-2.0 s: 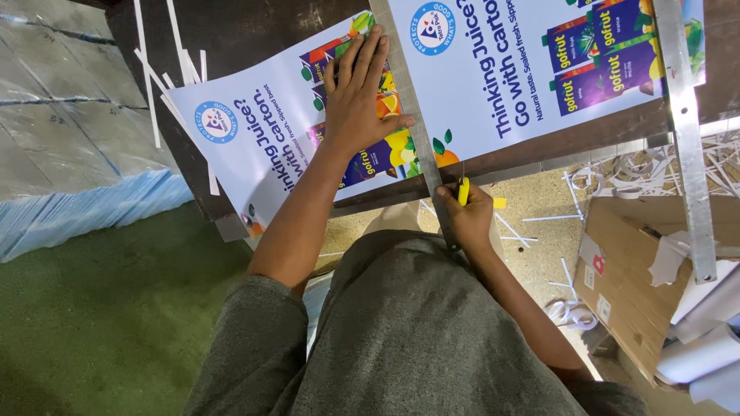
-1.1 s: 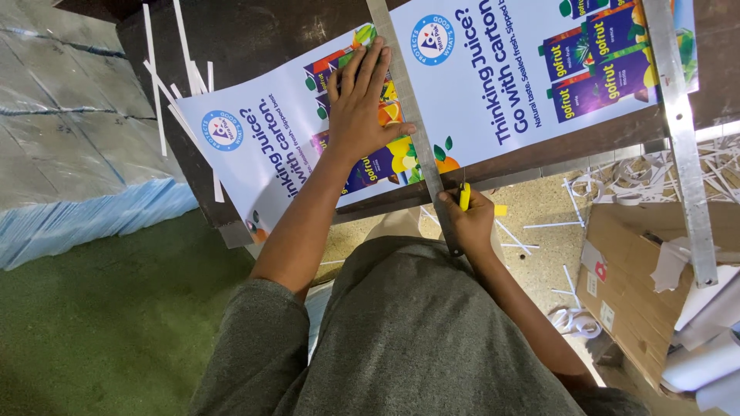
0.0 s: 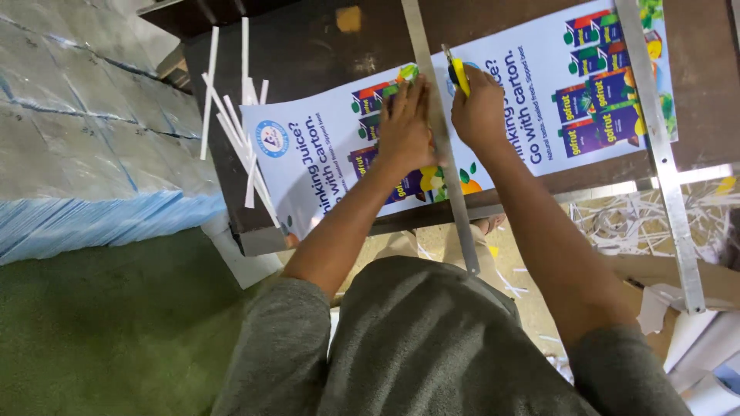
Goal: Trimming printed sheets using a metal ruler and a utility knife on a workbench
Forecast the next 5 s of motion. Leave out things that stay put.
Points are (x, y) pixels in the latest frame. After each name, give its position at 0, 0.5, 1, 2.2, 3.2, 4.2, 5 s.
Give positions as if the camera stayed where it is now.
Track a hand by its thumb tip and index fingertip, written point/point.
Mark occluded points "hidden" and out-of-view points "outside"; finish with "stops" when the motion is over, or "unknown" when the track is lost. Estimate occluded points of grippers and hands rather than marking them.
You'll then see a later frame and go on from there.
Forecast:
yellow utility knife: (459, 74) (440, 72) (444, 92) (491, 229) (461, 224) (452, 222) (455, 223)
left hand: (446, 168)/(428, 83) (447, 166)/(424, 82) (444, 165)/(424, 83) (446, 162)/(423, 86) (441, 146)/(421, 85) stops
right hand: (464, 91)/(463, 64) (448, 86)/(440, 55) (451, 106)/(446, 77) (483, 243)/(491, 222) (446, 232)/(464, 217) (446, 227)/(457, 208) (447, 226)/(460, 205)

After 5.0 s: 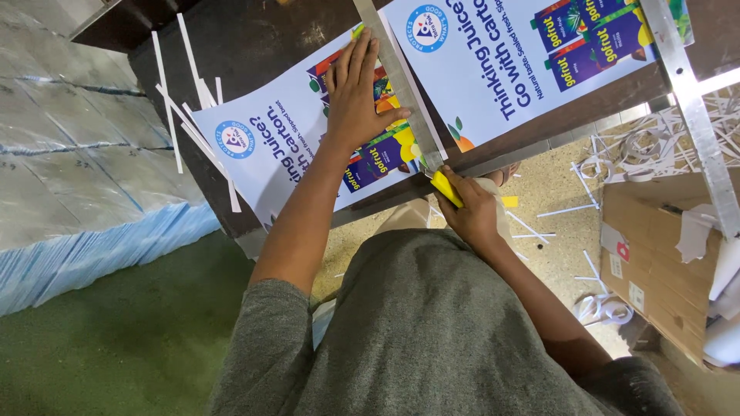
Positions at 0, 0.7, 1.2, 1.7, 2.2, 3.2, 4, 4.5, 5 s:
yellow utility knife: (444, 187) (444, 184) (402, 11) (389, 27) (392, 45) (443, 163) (455, 194) (458, 203) (537, 146)
thin white paper strip: (416, 89) (416, 89) (416, 89) (416, 89) (416, 89) (416, 89) (416, 89) (416, 89) (431, 52)
left hand: (414, 109)/(376, 40) (414, 112)/(371, 36) (415, 121)/(374, 38) (419, 119)/(378, 36) (416, 118)/(376, 36) (414, 120)/(372, 36) (414, 123)/(372, 35) (422, 83)/(382, 34) outside
right hand: (436, 192)/(445, 167) (443, 189)/(449, 171) (414, 37)/outside (402, 42)/(384, 10) (405, 63)/(390, 31) (450, 178)/(437, 150) (464, 213)/(454, 180) (455, 209)/(466, 198) (528, 126)/(545, 124)

